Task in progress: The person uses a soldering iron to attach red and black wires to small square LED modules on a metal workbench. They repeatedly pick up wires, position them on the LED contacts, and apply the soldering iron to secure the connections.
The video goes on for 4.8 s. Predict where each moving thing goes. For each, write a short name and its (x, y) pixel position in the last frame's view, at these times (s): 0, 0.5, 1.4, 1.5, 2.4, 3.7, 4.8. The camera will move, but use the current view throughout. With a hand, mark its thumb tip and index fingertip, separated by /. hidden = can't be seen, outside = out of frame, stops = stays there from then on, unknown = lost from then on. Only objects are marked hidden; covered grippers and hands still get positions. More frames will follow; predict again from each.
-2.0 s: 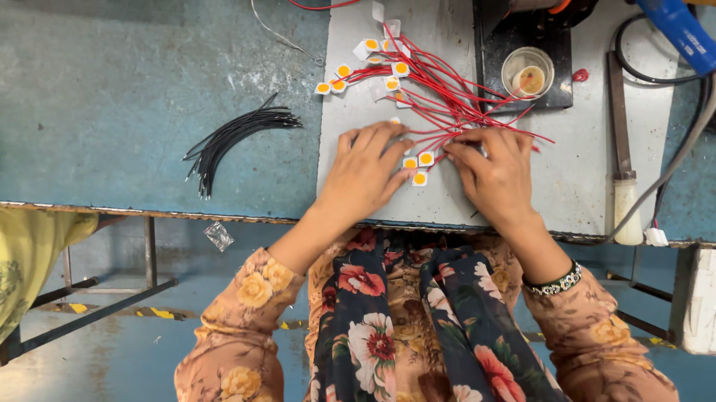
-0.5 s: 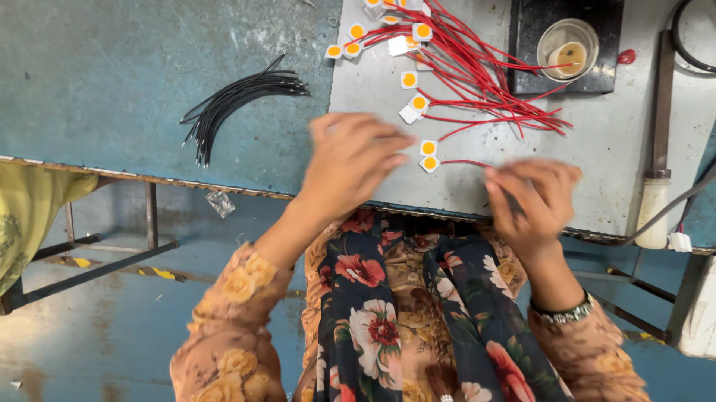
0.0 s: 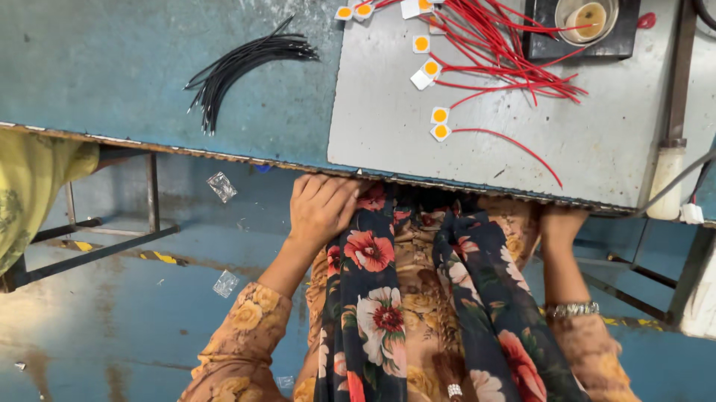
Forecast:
left hand: (356, 189)/(353, 177) (365, 127)/(356, 103) (304, 149)/(292, 136) (316, 193)/(313, 186) (405, 196)/(404, 184) (411, 197)/(410, 183) (367, 210)/(375, 201)
right hand: (556, 183)/(576, 171) (566, 147)/(580, 142) (548, 176)/(571, 164) (527, 208)/(553, 191) (541, 280)/(526, 275) (490, 265)/(476, 249) (462, 233)/(464, 227)

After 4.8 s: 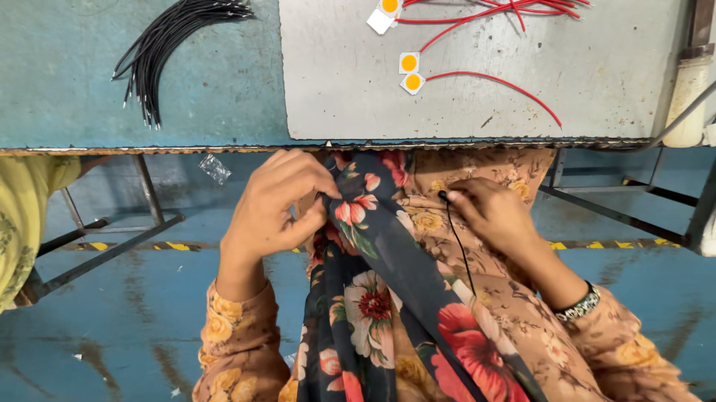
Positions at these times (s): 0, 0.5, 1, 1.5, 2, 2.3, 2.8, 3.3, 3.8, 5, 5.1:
LED module with long curved red wire: (413, 83) (413, 83) (413, 83) (413, 83) (413, 83) (413, 83) (413, 83) (413, 83) (395, 89) (391, 94) (391, 94)
LED module with red wire: (379, 21) (379, 21) (379, 21) (379, 21) (379, 21) (379, 21) (379, 21) (365, 35) (379, 45) (384, 67) (384, 67)
LED module with red wire: (389, 6) (389, 6) (389, 6) (389, 6) (389, 6) (389, 6) (389, 6) (389, 6) (389, 6) (369, 25) (370, 22)
LED module with red wire: hidden hidden hidden hidden hidden hidden hidden hidden (364, 15) (366, 39) (369, 41)
left hand: (325, 204)/(331, 194) (383, 217)/(391, 208) (415, 241)/(426, 231) (434, 229)/(444, 220) (463, 204)/(476, 174) (412, 189)/(418, 167) (363, 124)/(362, 105) (362, 44)/(342, 33) (347, 55)/(352, 41) (355, 70)/(364, 48) (355, 67)/(359, 44)
right hand: (453, 197)/(456, 189) (500, 199)/(497, 185) (390, 233)/(381, 215) (391, 242)/(379, 220) (496, 263)/(484, 241) (503, 277)/(471, 238) (523, 297)/(502, 272) (470, 190)/(469, 139) (455, 77)/(460, 64) (391, 61)/(383, 23) (390, 63)/(385, 23)

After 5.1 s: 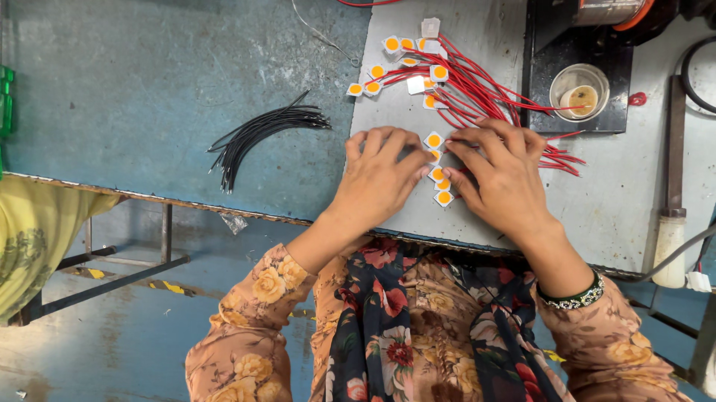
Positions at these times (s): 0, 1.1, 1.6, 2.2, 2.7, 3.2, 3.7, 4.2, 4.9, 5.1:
LED module with red wire: (431, 102) (420, 130) (425, 130) (425, 130) (425, 130) (425, 130) (425, 130) (425, 132) (425, 147) (425, 147)
LED module with red wire: (416, 85) (416, 85) (419, 95) (423, 108) (426, 116) (437, 120) (436, 115) (437, 131) stops
left hand: (422, 173)/(428, 159) (410, 139)/(412, 121) (415, 97)/(413, 81) (425, 108)/(421, 96) (437, 109)/(435, 94) (427, 117)/(430, 111) (422, 120)/(429, 108) (404, 150)/(422, 133) (415, 162)/(427, 149) (412, 160)/(425, 148)
right hand: (447, 174)/(449, 147) (493, 215)/(496, 211) (499, 211)/(501, 209) (503, 208)/(505, 207) (503, 207)/(505, 206) (501, 207)/(503, 206) (501, 207)/(502, 206) (503, 206)/(504, 205) (449, 201)/(448, 180) (435, 197)/(433, 175)

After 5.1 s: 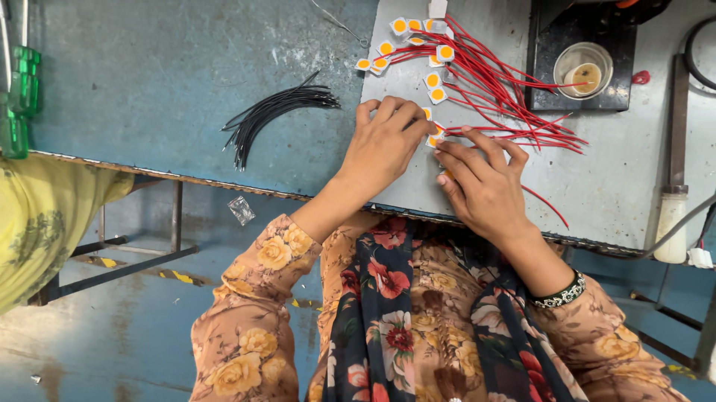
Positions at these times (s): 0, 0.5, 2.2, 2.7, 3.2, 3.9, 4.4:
blue soldering iron: hidden hidden hidden hidden hidden (670, 217) (623, 244)
LED module with red wire: (435, 132) (433, 127) (441, 149) stops
LED module with red wire: (433, 142) (443, 168) stops
left hand: (417, 140)/(430, 129) (406, 141)/(426, 128) (294, 86)/(293, 70) (304, 59)/(307, 48) (254, 8)/(262, 21) (407, 196)/(408, 179) (423, 204)/(430, 190)
right hand: (438, 176)/(437, 154) (461, 154)/(459, 138) (715, 52)/outside unknown

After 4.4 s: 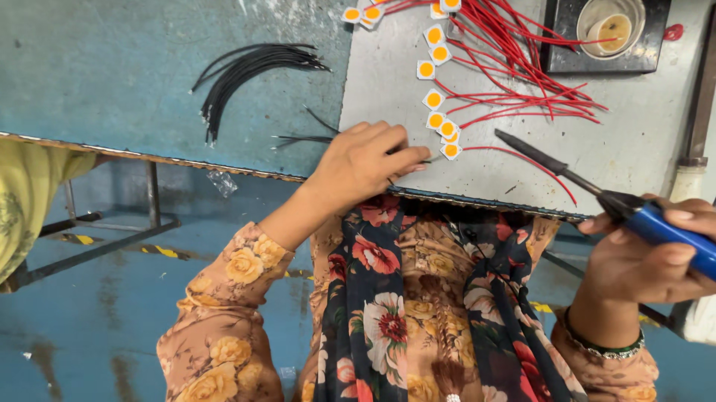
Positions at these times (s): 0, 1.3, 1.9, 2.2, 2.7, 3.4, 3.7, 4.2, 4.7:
blue soldering iron: (632, 212) (626, 209) (632, 214) (623, 209) (567, 229) (542, 221) (536, 218) (525, 213) (521, 214)
short black wire: hidden (406, 111) (386, 104) (362, 94) stops
short black wire: hidden (382, 69) (373, 66) (364, 71) stops
left hand: (417, 169)/(424, 153) (385, 106)/(378, 47) (359, 70)/(348, 61) (391, 105)/(392, 94) (429, 164)/(430, 154) (427, 166)/(427, 156) stops
right hand: (681, 253)/(671, 217) (662, 247)/(654, 212) (671, 250)/(661, 213) (668, 245)/(651, 213) (581, 245)/(603, 225) (542, 231)/(555, 220) (541, 228)/(552, 218) (517, 230)/(536, 213) (511, 229)/(533, 212)

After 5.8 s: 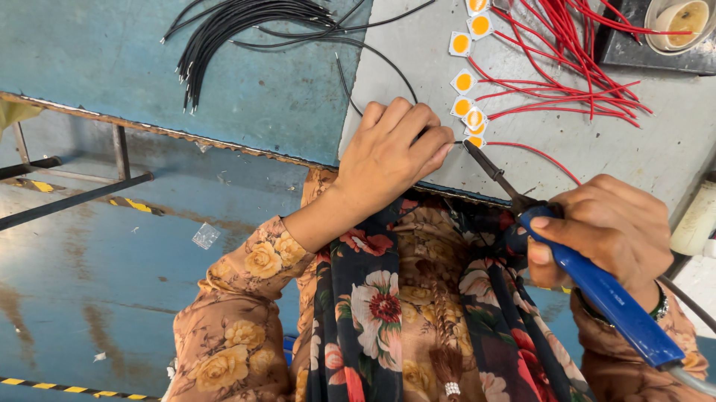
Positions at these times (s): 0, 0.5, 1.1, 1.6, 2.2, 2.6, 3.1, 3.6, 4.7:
blue soldering iron: (544, 227) (587, 214) (575, 220) (551, 224) (550, 219) (663, 226) (693, 218) (672, 228) outside
short black wire: (456, 142) (456, 143) (455, 142) (454, 143) (453, 143) (455, 141) (447, 145) (423, 145) (423, 145)
left hand: (448, 147)/(445, 137) (447, 145)/(443, 139) (446, 147)/(443, 139) (445, 146)/(442, 140) (446, 144)/(442, 138) (446, 144)/(441, 138) (449, 157)/(445, 140) (408, 112)/(405, 104) (437, 48)/(458, 45)
right hand: (531, 221)/(546, 215) (585, 222)/(598, 203) (568, 235)/(591, 213) (532, 231)/(556, 217) (536, 233)/(558, 218) (696, 259)/(685, 239) outside/(711, 225) (701, 264)/(687, 240) outside

